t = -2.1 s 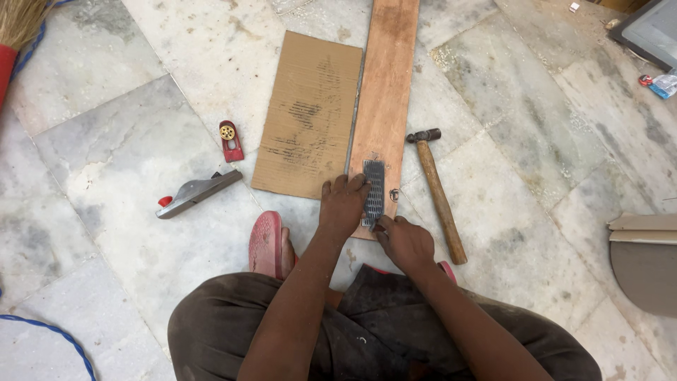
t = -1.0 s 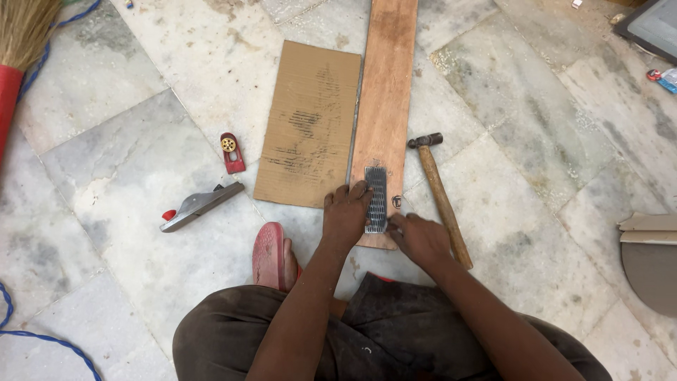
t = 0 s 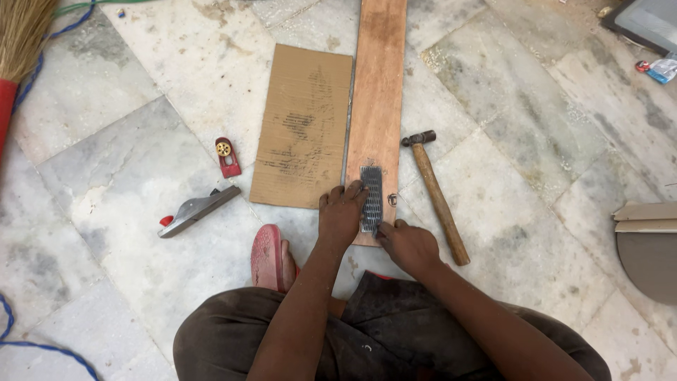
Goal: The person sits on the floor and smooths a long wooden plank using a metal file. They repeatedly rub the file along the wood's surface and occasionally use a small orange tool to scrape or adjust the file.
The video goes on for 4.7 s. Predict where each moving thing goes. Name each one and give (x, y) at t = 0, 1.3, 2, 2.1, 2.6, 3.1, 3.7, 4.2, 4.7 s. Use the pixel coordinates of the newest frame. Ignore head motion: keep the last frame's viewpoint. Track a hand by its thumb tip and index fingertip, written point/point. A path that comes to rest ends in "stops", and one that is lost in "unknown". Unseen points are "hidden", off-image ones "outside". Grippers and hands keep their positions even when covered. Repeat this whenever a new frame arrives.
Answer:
orange metal plane blade: (378, 231) (373, 204) (366, 229) (368, 236) (366, 234) (368, 230) (366, 215) stops
left hand: (360, 215)/(365, 190) (358, 217)/(364, 192) (355, 207)/(363, 195) (354, 205)/(363, 195) (354, 203)/(364, 195) (354, 202)/(365, 194) (359, 204)/(364, 196) stops
right hand: (380, 240)/(382, 232) (374, 208)/(381, 203) (367, 234)/(370, 228) (368, 243)/(372, 237) (367, 240)/(371, 232) (370, 238)/(375, 231) (368, 223)/(374, 215) stops

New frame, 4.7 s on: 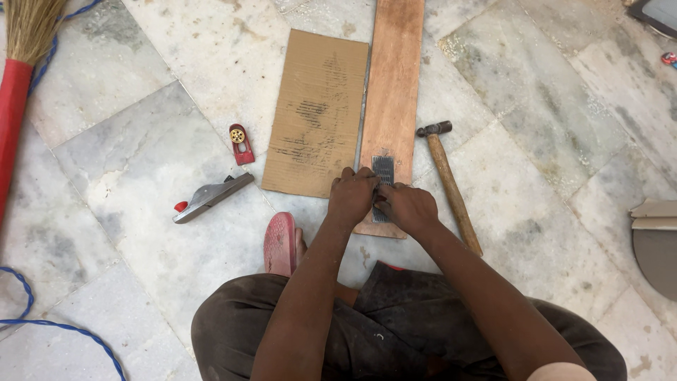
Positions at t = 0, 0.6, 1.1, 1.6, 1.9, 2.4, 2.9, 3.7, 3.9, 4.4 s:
orange metal plane blade: (377, 197) (378, 216) (379, 217) (379, 218) (376, 192) (378, 191) (378, 189) (379, 203) (378, 186) (377, 186)
left hand: (372, 190)/(377, 182) (367, 189)/(379, 182) (367, 187)/(378, 181) (365, 187)/(379, 180) (370, 189)/(377, 181) (369, 187)/(378, 162) stops
right hand: (378, 205)/(384, 200) (381, 222)/(384, 215) (381, 225)/(384, 216) (382, 226)/(385, 217) (379, 201)/(384, 196) (380, 199)/(384, 192) (379, 195)/(384, 190) (381, 210)/(386, 204) (380, 192)/(386, 187) (382, 194)/(389, 190)

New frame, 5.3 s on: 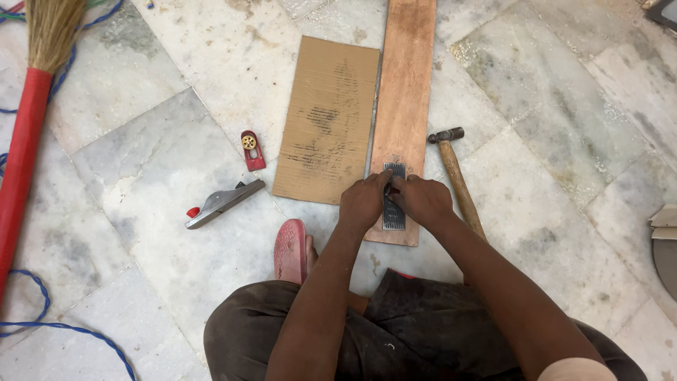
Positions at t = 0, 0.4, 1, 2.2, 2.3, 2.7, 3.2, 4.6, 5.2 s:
orange metal plane blade: (388, 190) (391, 211) (390, 191) (389, 221) (390, 208) (387, 221) (389, 225) (424, 191) (486, 224)
left hand: (379, 189)/(388, 172) (378, 190)/(388, 171) (378, 189)/(388, 172) (376, 188)/(388, 170) (377, 188)/(388, 170) (376, 188)/(388, 169) (378, 189)/(388, 172) (385, 162)/(385, 138) (473, 220)/(475, 207)
right hand: (393, 199)/(398, 191) (392, 217)/(396, 212) (394, 199)/(400, 190) (390, 229)/(394, 221) (391, 213)/(396, 207) (390, 230)/(395, 222) (391, 231)/(395, 224) (421, 201)/(423, 189) (513, 204)/(464, 212)

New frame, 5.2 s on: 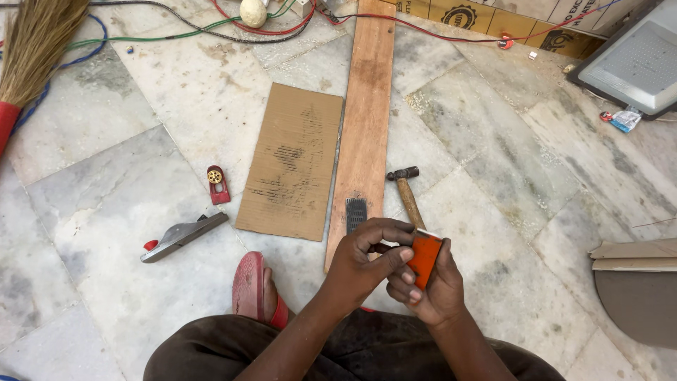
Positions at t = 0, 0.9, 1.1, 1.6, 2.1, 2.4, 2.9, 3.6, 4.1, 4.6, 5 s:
orange metal plane blade: (423, 258) (406, 265) (407, 265) (404, 267) stops
left hand: (408, 253)/(411, 241) (396, 245)/(397, 241) (396, 245)/(397, 241) (396, 246)/(404, 242) (398, 247)/(409, 244) (398, 247)/(409, 242) (398, 246)/(410, 242) (399, 246)/(409, 241) (399, 246)/(406, 243) (399, 247)/(403, 249) (400, 249)/(404, 249)
right hand: (448, 240)/(405, 247) (433, 244)/(390, 251) (434, 243)/(393, 264) (428, 245)/(390, 268) (430, 247)/(389, 274) (437, 245)/(388, 274) (430, 239)/(385, 252) (428, 242)/(387, 247) (429, 246)/(385, 257) (427, 245)/(386, 259) (430, 247)/(388, 265)

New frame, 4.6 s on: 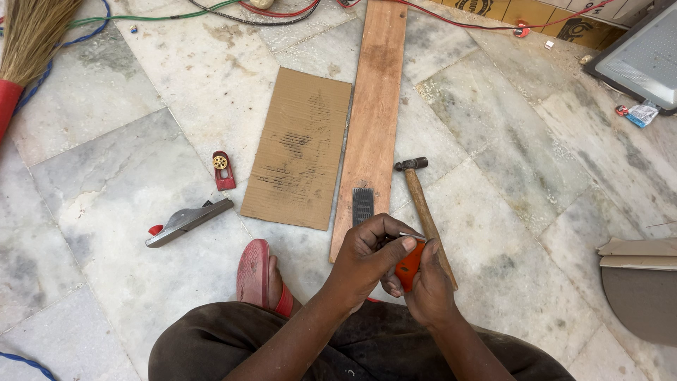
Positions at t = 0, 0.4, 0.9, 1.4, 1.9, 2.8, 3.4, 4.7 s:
left hand: (409, 240)/(412, 242) (410, 241)/(413, 242) (409, 239)/(410, 238) (407, 236)/(406, 241) (407, 236)/(406, 240) (402, 236)/(408, 236) (396, 226)/(406, 239) (397, 238)/(410, 246)
right hand: (436, 238)/(392, 251) (438, 240)/(395, 257) (438, 236)/(399, 275) (432, 234)/(398, 270) (431, 235)/(398, 270) (435, 231)/(401, 266) (440, 232)/(402, 270) (432, 243)/(394, 266)

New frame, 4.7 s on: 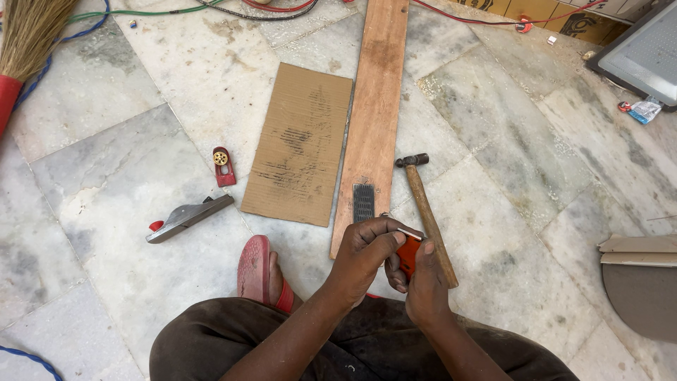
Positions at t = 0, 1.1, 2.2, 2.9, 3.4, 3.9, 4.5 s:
orange metal plane blade: (408, 255) (414, 257) (410, 258) (403, 260) (402, 260) (402, 240) (377, 246)
left hand: (398, 235)/(411, 243) (402, 236)/(414, 237) (399, 232)/(414, 230) (402, 228)/(414, 235) (400, 229)/(412, 233) (379, 208)/(386, 203) (354, 254)/(356, 217)
right hand: (433, 241)/(395, 264) (443, 241)/(399, 269) (437, 239)/(395, 265) (427, 243)/(390, 267) (425, 243)/(389, 269) (417, 226)/(393, 253) (373, 250)/(383, 241)

